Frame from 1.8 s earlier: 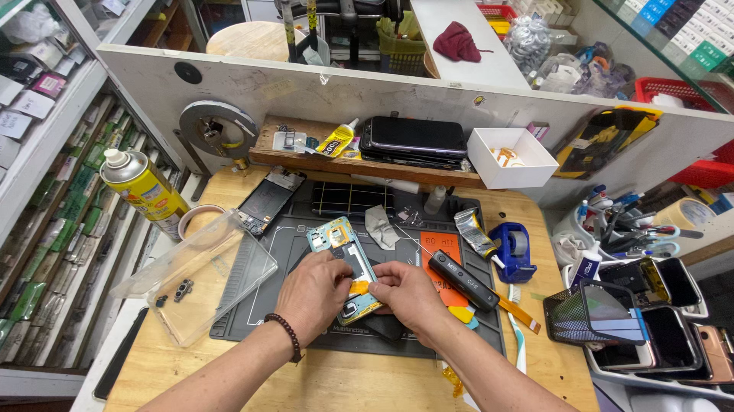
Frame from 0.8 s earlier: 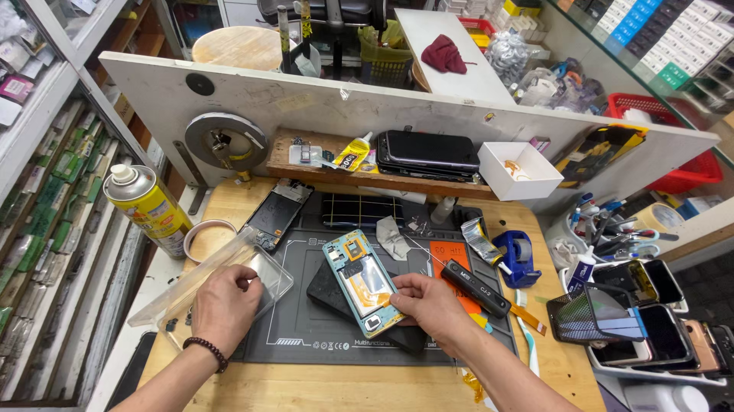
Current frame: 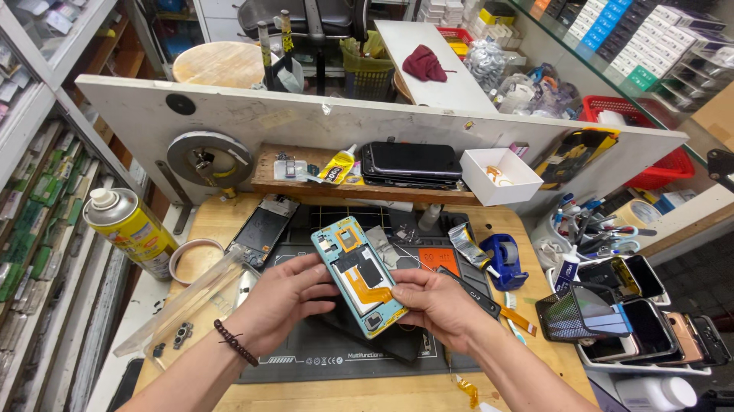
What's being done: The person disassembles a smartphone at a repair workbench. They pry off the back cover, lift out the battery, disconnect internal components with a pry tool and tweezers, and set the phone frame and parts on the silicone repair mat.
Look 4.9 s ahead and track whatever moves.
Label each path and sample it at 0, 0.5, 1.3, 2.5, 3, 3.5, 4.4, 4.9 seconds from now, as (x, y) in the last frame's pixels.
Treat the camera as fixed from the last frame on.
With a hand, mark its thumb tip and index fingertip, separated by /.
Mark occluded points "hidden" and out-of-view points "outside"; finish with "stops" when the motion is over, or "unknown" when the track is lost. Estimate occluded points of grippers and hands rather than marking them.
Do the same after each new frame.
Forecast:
light blue phone back cover: hidden hidden (340, 265) (362, 270) (361, 287) (258, 294) (227, 321) (212, 328)
light blue phone midframe with orange coil: (360, 276) (343, 275) (338, 259) (375, 265) (395, 283) (405, 280) (427, 280) (420, 286)
phone screen assembly with battery: (362, 279) (345, 277) (336, 260) (372, 268) (384, 284) (401, 280) (428, 284) (421, 289)
left hand: (320, 267)/(329, 261) (306, 247)/(357, 252) (327, 246)/(348, 265) (377, 278)/(354, 245) (375, 292)/(362, 257) (261, 318)/(244, 282) (234, 345)/(219, 304) (278, 317)/(266, 293)
right hand: (397, 289)/(385, 280) (367, 295)/(362, 291) (359, 310)/(351, 286) (385, 295)/(361, 282) (384, 287)/(375, 287) (416, 282)/(408, 297) (415, 279)/(395, 292) (409, 289)/(393, 302)

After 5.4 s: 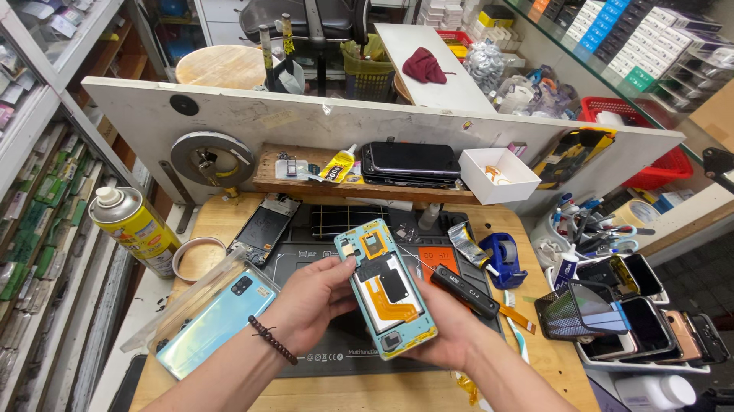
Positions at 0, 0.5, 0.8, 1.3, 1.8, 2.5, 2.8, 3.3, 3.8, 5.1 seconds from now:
light blue phone midframe with orange coil: (384, 287) (374, 276) (370, 278) (361, 276) (362, 273) (374, 286) (373, 297) stops
phone screen assembly with battery: (385, 291) (376, 281) (371, 283) (362, 281) (358, 273) (362, 286) (360, 297) stops
left hand: (350, 261)/(361, 265) (347, 247)/(356, 254) (345, 245)/(355, 251) (333, 237)/(384, 248) (352, 254)/(364, 247) (377, 276)/(372, 264) (382, 286)/(365, 271) (381, 292)/(375, 275) (381, 292)/(373, 276) (379, 293)/(376, 290)
right hand: (404, 271)/(374, 289) (396, 268)/(380, 268) (394, 268)/(376, 270) (358, 269)/(371, 242) (359, 277)/(354, 265) (380, 257)/(377, 229) (386, 272)/(380, 232) (389, 260)/(384, 233) (391, 257)/(385, 232) (386, 278)/(387, 231)

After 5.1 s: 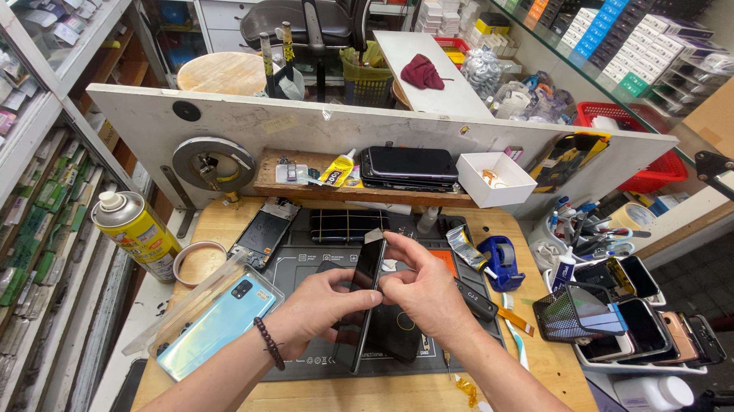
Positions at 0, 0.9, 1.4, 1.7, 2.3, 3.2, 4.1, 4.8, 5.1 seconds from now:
light blue phone midframe with orange coil: (369, 303) (371, 304) (369, 303) (370, 302) (365, 307) (353, 288) (356, 274) (369, 274) (368, 275)
phone screen assembly with battery: (359, 303) (361, 303) (360, 303) (361, 302) (354, 307) (355, 290) (356, 276) (368, 277) (367, 279)
left hand: (378, 296)/(375, 293) (377, 295)/(376, 292) (377, 294)/(375, 292) (378, 291)/(377, 291) (375, 300)/(372, 295) (353, 267)/(373, 279) (328, 253)/(355, 268) (329, 293)/(348, 301) (331, 292)/(351, 297)
right hand: (385, 281)/(386, 234) (383, 281)/(386, 234) (381, 278)/(383, 233) (382, 281)/(386, 233) (378, 282)/(381, 240) (375, 260)/(387, 223) (386, 257)/(376, 263) (398, 262)/(386, 268) (399, 262)/(387, 267)

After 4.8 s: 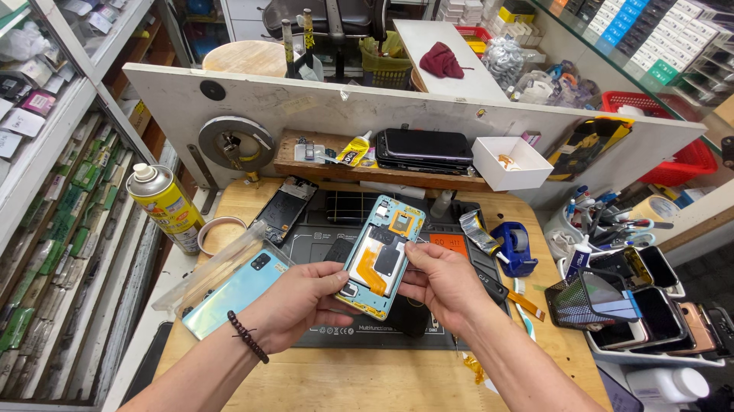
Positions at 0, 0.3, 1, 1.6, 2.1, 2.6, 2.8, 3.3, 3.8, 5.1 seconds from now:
light blue phone midframe with orange coil: (381, 255) (380, 257) (360, 238) (363, 241) (388, 254) (384, 252) (388, 260) (390, 260) (414, 256) (384, 264)
phone screen assembly with battery: (380, 259) (379, 260) (359, 241) (359, 243) (377, 255) (371, 254) (373, 259) (376, 249) (381, 257) (373, 271)
left hand: (342, 272)/(360, 281) (344, 270)/(363, 277) (344, 226)/(372, 245) (354, 230)/(373, 256) (392, 268)/(387, 249) (389, 272)/(378, 246) (390, 283)/(378, 248) (379, 292)/(367, 231) (358, 292)/(370, 230) (371, 239)/(355, 221)
right hand: (410, 245)/(398, 251) (411, 245)/(399, 250) (359, 282)/(363, 261) (375, 268)/(374, 251) (398, 242)/(396, 222) (391, 232)/(386, 215) (403, 219)/(399, 195) (411, 230)/(406, 229) (419, 251)/(397, 226) (412, 286)/(404, 273)

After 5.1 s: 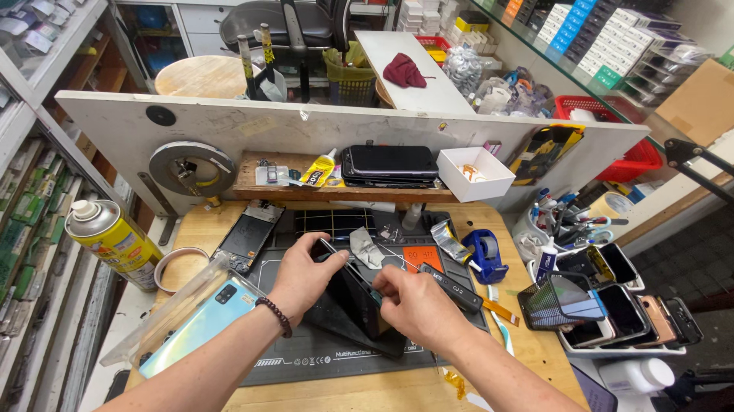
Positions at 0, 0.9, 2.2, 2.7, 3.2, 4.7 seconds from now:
light blue phone midframe with orange coil: (359, 283) (367, 270) (399, 314) (399, 314) (389, 286) (289, 303)
phone screen assembly with battery: (349, 290) (346, 274) (344, 263) (356, 285) (336, 280) (336, 300)
left hand: (345, 256)/(328, 238) (335, 241)/(328, 233) (302, 244)/(315, 249) (321, 287)/(325, 284) (322, 305)/(325, 288) (275, 288)/(297, 286)
right hand: (389, 302)/(381, 289) (375, 274)/(370, 262) (392, 270)/(384, 259) (396, 252)/(387, 247) (381, 319)/(397, 273) (320, 299)/(326, 271)

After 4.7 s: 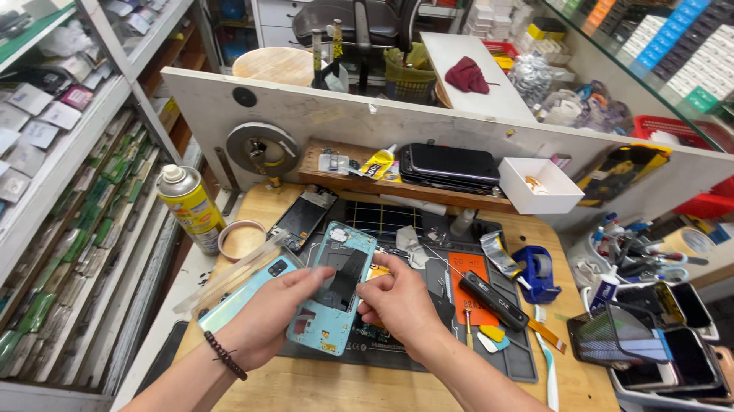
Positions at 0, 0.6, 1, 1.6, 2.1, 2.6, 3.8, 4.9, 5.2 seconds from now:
light blue phone midframe with orange coil: (333, 287) (276, 288) (265, 298) (258, 295) (250, 301) stops
phone screen assembly with battery: (376, 293) (376, 293) (376, 293) (376, 293) (376, 293) (383, 282) (382, 278) stops
left hand: (320, 271)/(339, 273) (282, 309)/(254, 250) (287, 331)/(268, 271) (268, 314)/(242, 276) (336, 289)/(325, 277) (370, 294)/(371, 293) (375, 290)/(380, 286) stops
right hand: (360, 289)/(368, 263) (370, 267)/(373, 263) (404, 285)/(408, 276) (406, 291)/(409, 284) (404, 297)/(407, 283) (399, 296)/(403, 286) (408, 310)/(412, 307) stops

